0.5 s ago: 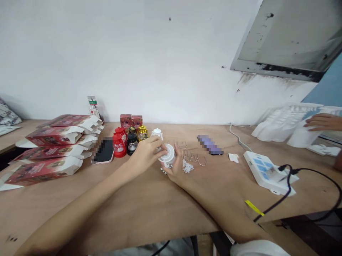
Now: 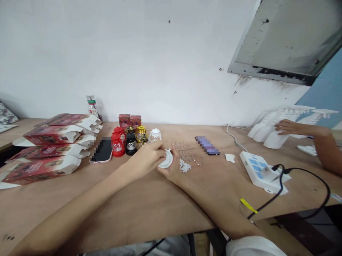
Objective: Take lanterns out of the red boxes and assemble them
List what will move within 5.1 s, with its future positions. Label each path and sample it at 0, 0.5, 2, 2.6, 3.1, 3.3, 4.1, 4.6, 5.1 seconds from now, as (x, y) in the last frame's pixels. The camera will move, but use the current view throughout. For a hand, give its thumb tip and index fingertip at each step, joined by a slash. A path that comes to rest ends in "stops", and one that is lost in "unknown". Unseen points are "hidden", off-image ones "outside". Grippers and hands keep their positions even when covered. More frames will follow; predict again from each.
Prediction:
white plastic lantern: (166, 159) (168, 153) (162, 158) (168, 150) (167, 152) (166, 152) (165, 153) (163, 157) (163, 157)
left hand: (165, 156)/(163, 161) (166, 155)/(167, 153) (160, 156)/(159, 157) (155, 153)/(155, 155) (161, 167)/(159, 167) (159, 167)/(158, 168) (151, 152)/(150, 153) (160, 156)/(161, 156) (161, 157)/(160, 157)
right hand: (156, 164)/(173, 145) (160, 157)/(170, 143) (156, 162)/(163, 146) (160, 155)/(172, 142) (160, 156)/(171, 143) (160, 157)/(169, 143) (160, 157)/(169, 143) (157, 161)/(165, 146) (158, 160)/(164, 146)

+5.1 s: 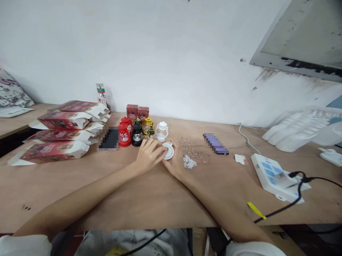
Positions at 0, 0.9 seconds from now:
white plastic lantern: (168, 151) (146, 148)
left hand: (166, 150)/(165, 151) (149, 153)/(148, 144)
right hand: (162, 154)/(170, 140) (173, 158)/(170, 151)

